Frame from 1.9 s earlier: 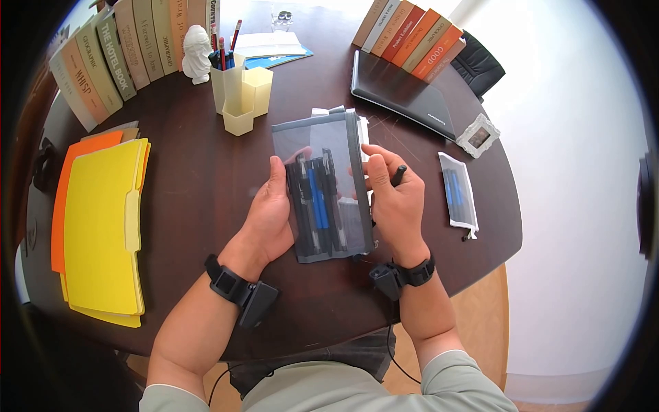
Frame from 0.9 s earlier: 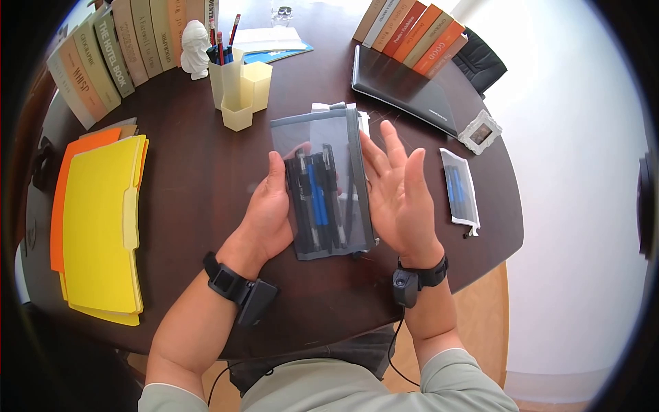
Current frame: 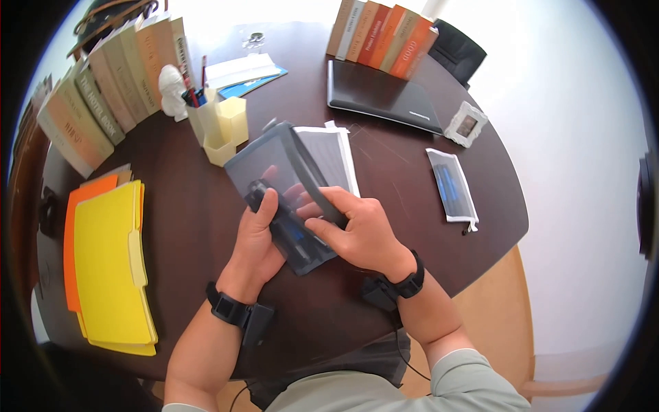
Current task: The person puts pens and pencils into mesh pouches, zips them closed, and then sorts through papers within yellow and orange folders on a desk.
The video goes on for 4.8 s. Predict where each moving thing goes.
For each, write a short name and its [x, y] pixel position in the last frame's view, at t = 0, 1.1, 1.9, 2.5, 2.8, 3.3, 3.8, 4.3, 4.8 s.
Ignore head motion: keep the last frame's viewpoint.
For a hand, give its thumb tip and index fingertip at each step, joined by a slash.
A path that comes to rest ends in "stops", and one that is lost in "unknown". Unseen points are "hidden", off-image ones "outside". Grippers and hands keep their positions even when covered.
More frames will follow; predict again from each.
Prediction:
gray mesh zipper pouch: [285, 198] [279, 174] [272, 176] [284, 169] [281, 166] [282, 163] [307, 180] [304, 176] [302, 172]
left hand: [256, 186]/[277, 169] [280, 208]/[281, 178] [302, 210]/[297, 184] [319, 224]/[319, 197] [306, 216]/[305, 197] [303, 213]/[299, 197] [313, 222]/[310, 205] [322, 220]/[282, 172] [309, 222]/[310, 203]
right hand: [312, 226]/[308, 196] [326, 224]/[328, 202] [332, 216]/[331, 188] [335, 201]/[339, 186] [335, 213]/[338, 186] [349, 202]/[350, 197] [350, 208]/[354, 207] [350, 198]/[352, 197] [330, 211]/[330, 206]

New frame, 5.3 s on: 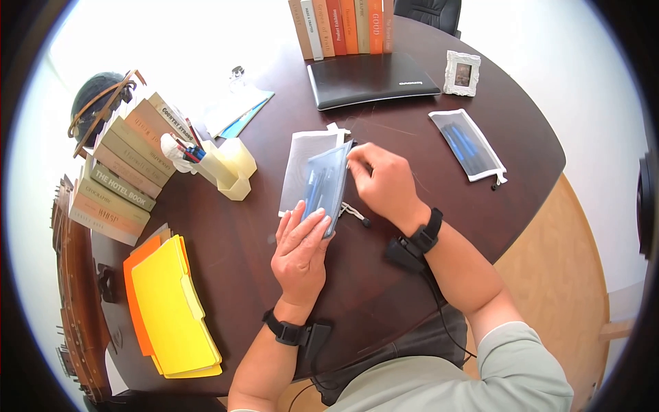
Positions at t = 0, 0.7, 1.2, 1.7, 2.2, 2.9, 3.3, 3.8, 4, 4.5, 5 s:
gray mesh zipper pouch: [326, 188] [333, 181] [393, 123] [463, 122] [466, 130] stops
white mesh zipper pouch: [308, 171] [308, 171] [308, 171] [308, 171] [308, 171] [308, 171] [297, 162] [305, 194] [296, 203] [295, 193] [292, 198]
left hand: [326, 233]/[327, 220] [331, 237]/[335, 220] [334, 228]/[323, 209] [325, 223]/[322, 209] [322, 221]/[318, 210] [318, 219]/[316, 209] [286, 215]/[293, 212] [255, 214]/[286, 197] [278, 215]/[289, 196] [293, 217]/[303, 199] [262, 216]/[294, 197]
right hand: [354, 162]/[355, 159] [340, 176]/[340, 167] [402, 127]/[404, 116] [441, 121]/[444, 121] [354, 158]/[356, 146] [323, 212]/[313, 200] [331, 188]/[323, 183] [346, 197]/[336, 199] [343, 204]/[331, 207] [325, 194]/[319, 172] [326, 189]/[323, 214]

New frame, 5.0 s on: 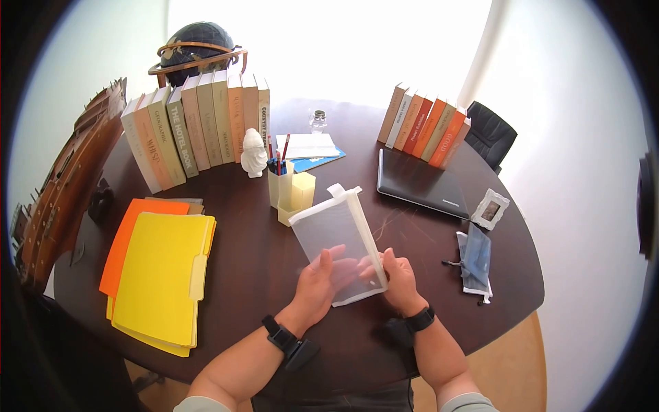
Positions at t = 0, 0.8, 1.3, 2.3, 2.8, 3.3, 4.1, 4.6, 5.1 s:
white mesh zipper pouch: [338, 248] [343, 254] [359, 250] [355, 245] [362, 247] [366, 253] [372, 256] stops
left hand: [324, 250]/[343, 249] [306, 243]/[336, 236] [314, 244]/[345, 239] [301, 241]/[340, 237] [305, 242]/[344, 240] [309, 241]/[348, 240] [314, 242]/[352, 244] stops
right hand: [379, 255]/[366, 272] [355, 282]/[356, 253] [366, 266]/[362, 244] [356, 205]/[350, 199] [333, 164]/[332, 157] [283, 168]/[272, 149] [278, 169]/[272, 158] [272, 171]/[270, 162] [273, 168]/[275, 160]

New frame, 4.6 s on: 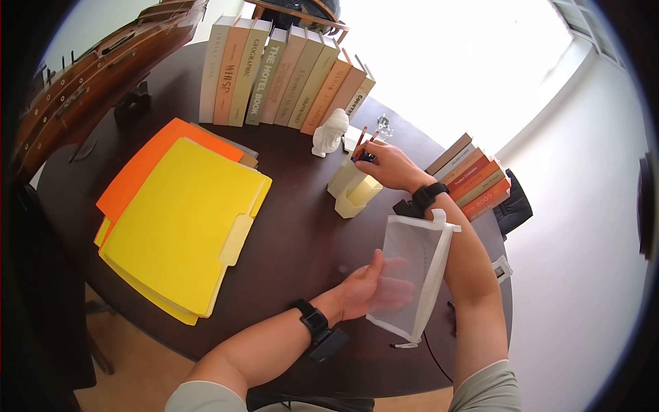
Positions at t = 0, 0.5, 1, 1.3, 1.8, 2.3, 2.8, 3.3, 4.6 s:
bunch of blue and black pens: [366, 159] [367, 157] [367, 158] [367, 158] [368, 159] [365, 160] [361, 158] [366, 161] [384, 150]
right hand: [360, 164]/[357, 154] [362, 161]/[362, 154] [360, 161]/[362, 155] [359, 159]/[363, 155] [368, 153]/[371, 148] [357, 160]/[363, 156] [351, 159]/[363, 158] [368, 145]/[378, 144] [395, 126]/[404, 125]

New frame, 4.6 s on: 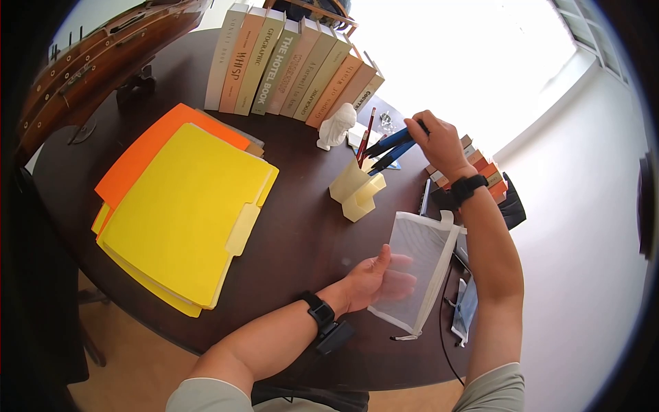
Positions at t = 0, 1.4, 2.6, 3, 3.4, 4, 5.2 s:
white mesh zipper pouch: [414, 272] [405, 271] [407, 279] [409, 280] [410, 286] [408, 285] [406, 270]
blue pen: hidden [380, 171] [380, 171] [380, 171] [380, 171] [376, 168] [466, 240]
left hand: [386, 244]/[408, 263] [386, 247]/[397, 267] [394, 249]/[406, 271] [390, 246]/[408, 273] [393, 248]/[414, 277] [391, 248]/[413, 276] [387, 244]/[406, 263]
right hand: [406, 123]/[414, 123] [393, 239]/[390, 232] [403, 229]/[398, 227] [409, 223]/[407, 218] [386, 176]/[390, 171] [379, 165]/[382, 173] [494, 245]/[486, 237]

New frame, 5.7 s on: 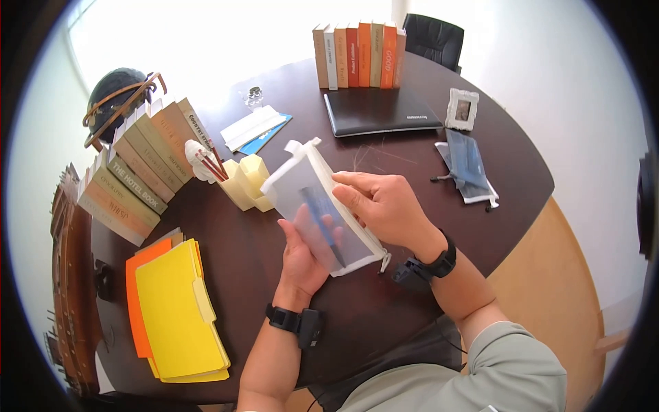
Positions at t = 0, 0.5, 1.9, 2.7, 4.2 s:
white mesh zipper pouch: [323, 211] [284, 213] [290, 220] [296, 219] [323, 217]
bunch of blue and black pens: hidden [335, 210] [355, 205] [354, 206] [366, 203]
blue pen: [321, 227] [294, 237] [298, 244] [300, 243] [316, 249]
left hand: [278, 220]/[311, 202] [282, 224]/[297, 223] [293, 233]/[299, 234] [293, 229]/[306, 226] [285, 221]/[311, 211]
right hand: [339, 187]/[337, 183] [346, 189]/[349, 177] [350, 212]/[358, 188] [362, 205]/[361, 196] [361, 193]/[358, 178]

